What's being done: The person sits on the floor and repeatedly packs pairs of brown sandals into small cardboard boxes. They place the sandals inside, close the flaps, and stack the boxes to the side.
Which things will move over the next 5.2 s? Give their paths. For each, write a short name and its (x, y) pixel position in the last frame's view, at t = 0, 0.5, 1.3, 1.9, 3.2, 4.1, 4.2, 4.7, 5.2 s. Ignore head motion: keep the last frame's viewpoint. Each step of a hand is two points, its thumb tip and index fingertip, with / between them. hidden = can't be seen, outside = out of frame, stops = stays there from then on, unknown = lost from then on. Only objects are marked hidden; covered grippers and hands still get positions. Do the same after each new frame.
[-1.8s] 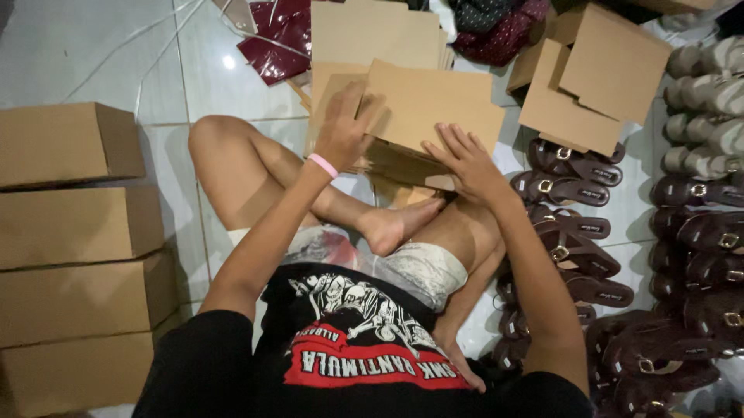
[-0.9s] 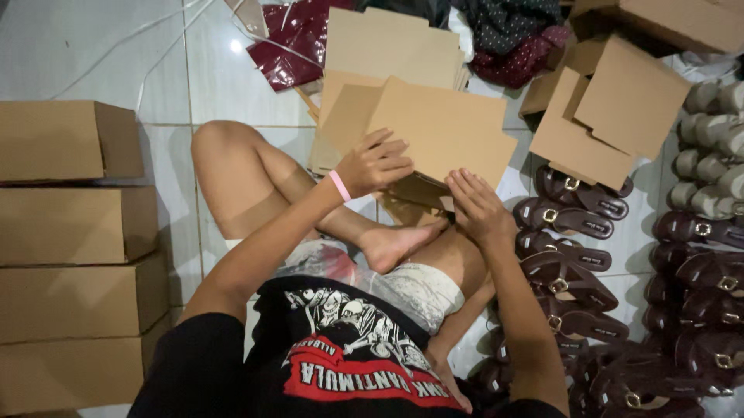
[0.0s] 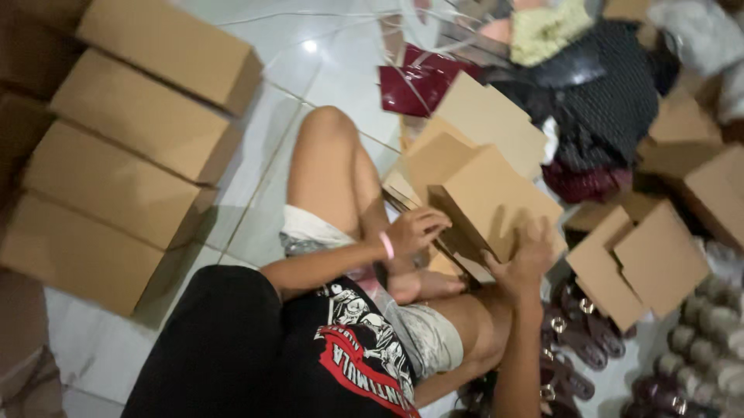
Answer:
brown cardboard shoe box: (494, 209) (401, 132) (212, 41) stops
brown cardboard shoe box: (428, 163) (428, 163) (428, 163) (428, 163) (474, 199) (477, 211) (484, 212) (486, 212) (492, 214)
left hand: (440, 231)/(447, 224) (397, 166)/(353, 139) (236, 152)/(184, 118) (217, 154)/(174, 131) (431, 208)/(442, 211) (416, 168)/(426, 128) (411, 172)/(437, 142) (436, 197)/(450, 192) (440, 192)/(447, 195)
right hand: (485, 256)/(516, 229) (406, 209)/(455, 157) (407, 249)/(413, 231) (404, 253)/(408, 236) (403, 279)/(412, 264) (477, 231)/(492, 245) (482, 225)/(497, 235) (489, 232)/(502, 231) (477, 250)/(495, 239)

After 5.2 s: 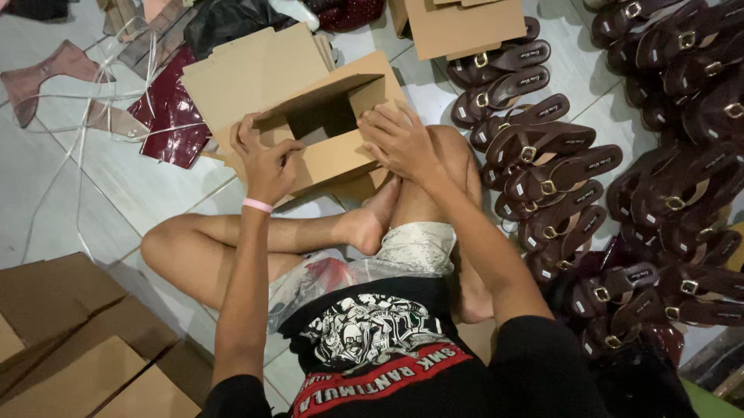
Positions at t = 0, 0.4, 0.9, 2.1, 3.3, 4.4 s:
brown buckled wedge sandal: (541, 145) (541, 145) (541, 145) (532, 151) (355, 120) (353, 126)
brown buckled wedge sandal: (564, 176) (564, 176) (564, 176) (568, 172) (427, 167) (357, 159)
left hand: (294, 153)/(299, 149) (303, 152)/(283, 136) (309, 146)/(288, 130) (315, 213)/(295, 199) (325, 130)/(329, 100) (339, 193)/(317, 142)
right hand: (368, 146)/(364, 124) (382, 116)/(382, 99) (371, 121)/(378, 76) (511, 173)/(535, 162) (472, 213)/(468, 176) (395, 169)/(373, 123)

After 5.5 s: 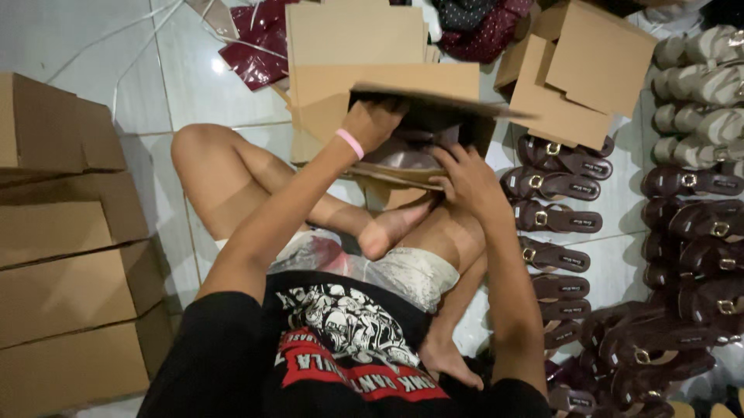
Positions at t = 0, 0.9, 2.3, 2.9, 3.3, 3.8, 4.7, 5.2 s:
brown cardboard shoe box: (421, 137) (421, 137) (421, 137) (421, 137) (421, 137) (422, 108) (427, 104) (424, 101)
brown buckled wedge sandal: (428, 131) (424, 108) (429, 117) (425, 121) (423, 109) stops
brown buckled wedge sandal: (407, 159) (393, 115) (398, 149) (403, 145) (404, 131) stops
left hand: (393, 115)/(404, 101) (389, 112)/(394, 88) (391, 102)/(404, 89) (376, 134)/(389, 105) (372, 131)/(372, 105) (352, 129)/(358, 87) (370, 132)/(359, 82) (374, 144)/(359, 86)
right hand: (441, 182)/(431, 148) (434, 162)/(424, 130) (425, 176)/(416, 145) (433, 168)/(439, 154) (460, 160)/(474, 136) (464, 176)/(486, 127) (447, 154)/(473, 131) (432, 122)/(469, 87)

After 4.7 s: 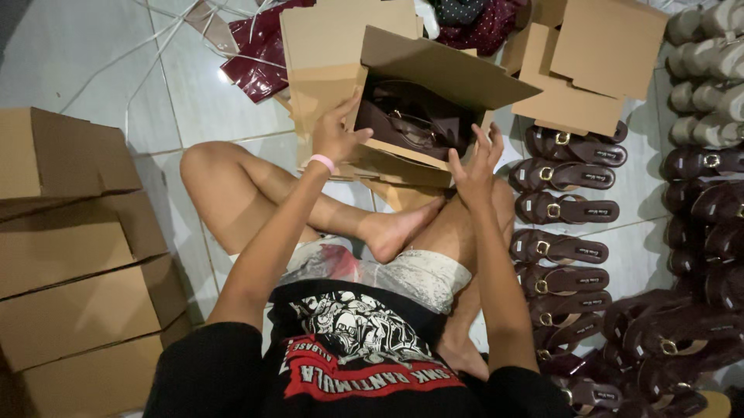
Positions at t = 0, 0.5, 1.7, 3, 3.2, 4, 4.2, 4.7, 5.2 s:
brown cardboard shoe box: (64, 154) (64, 154) (64, 154) (64, 154) (64, 154) (64, 154) (64, 154) outside outside
brown cardboard shoe box: (424, 107) (424, 105) (418, 109) (416, 108) (414, 112) (48, 281) (33, 252) (21, 245) (48, 240)
left hand: (373, 135)/(359, 86) (378, 147)/(359, 90) (381, 152)/(392, 143) (378, 147)/(390, 135) (379, 164)/(386, 149) (76, 296)/(42, 316) (44, 270)/(59, 262) (45, 273)/(65, 269) (95, 277)/(108, 276)
right hand: (453, 151)/(477, 126) (434, 121)/(468, 83) (443, 167)/(423, 142) (428, 173)/(428, 148) (415, 152)/(424, 94) (284, 182)/(271, 135) (199, 155)/(183, 91) (34, 142)/(70, 82) (48, 108)/(77, 78)

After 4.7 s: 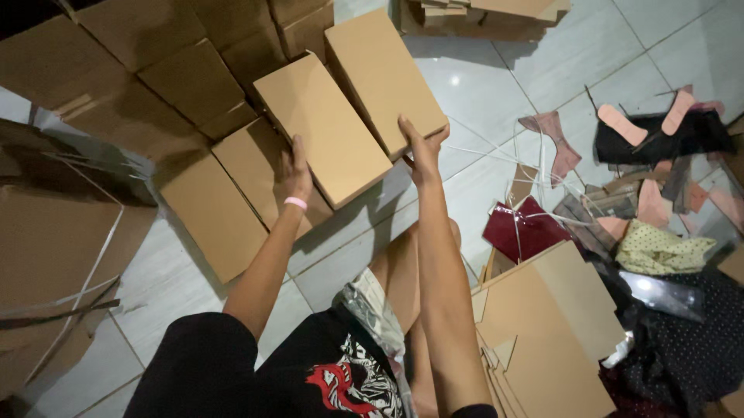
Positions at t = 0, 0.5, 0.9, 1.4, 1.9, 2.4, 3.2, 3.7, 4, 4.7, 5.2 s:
brown cardboard shoe box: (386, 81) (376, 83) (374, 88) (374, 88) (373, 81) (369, 98) stops
brown cardboard shoe box: (541, 343) (541, 343) (541, 343) (541, 343) (541, 343) (541, 343) (528, 344) (546, 384) (528, 368) (538, 380) (541, 385)
left hand: (297, 141)/(289, 137) (291, 161)/(284, 160) (207, 201)/(167, 213) (245, 202)/(187, 184) (342, 216)/(323, 180) (344, 213)/(320, 176) (488, 328)/(493, 337) (500, 338)/(527, 299) (490, 310)/(517, 281) (497, 341)/(501, 344) (500, 343)/(507, 349)
right hand: (403, 114)/(445, 112) (431, 115)/(446, 111) (423, 125)/(426, 121) (431, 118)/(431, 111) (378, 159)/(410, 95) (384, 156)/(410, 95) (416, 383)/(429, 376) outside (499, 401)/(507, 409) outside outside/(527, 413)

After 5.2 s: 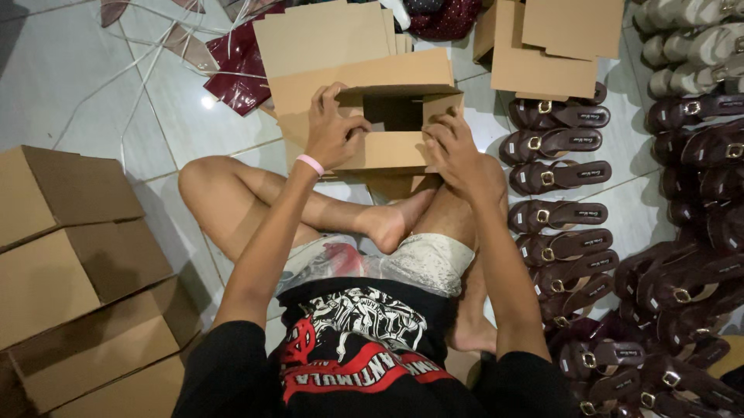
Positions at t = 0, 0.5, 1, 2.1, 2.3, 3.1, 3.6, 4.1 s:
brown cardboard shoe box: (384, 116) (383, 116) (397, 119) (397, 102) stops
brown buckled wedge sandal: (551, 144) (551, 144) (551, 144) (553, 145) (526, 157) (408, 112) (426, 98) (382, 115)
brown buckled wedge sandal: (559, 176) (559, 176) (559, 176) (555, 176) (540, 186) (486, 209) (486, 208) (465, 195)
left hand: (360, 134)/(366, 129) (375, 135)/(360, 108) (281, 84)/(283, 68) (284, 175)/(285, 173) (404, 206)/(409, 184) (382, 125)/(393, 89) (391, 97)/(399, 64) (343, 124)/(337, 88)
right hand: (431, 141)/(428, 129) (433, 123)/(452, 86) (457, 126)/(476, 123) (517, 154)/(542, 148) (487, 190)/(517, 175) (494, 268)/(510, 230) (490, 265)/(506, 230) (503, 247)/(504, 213)

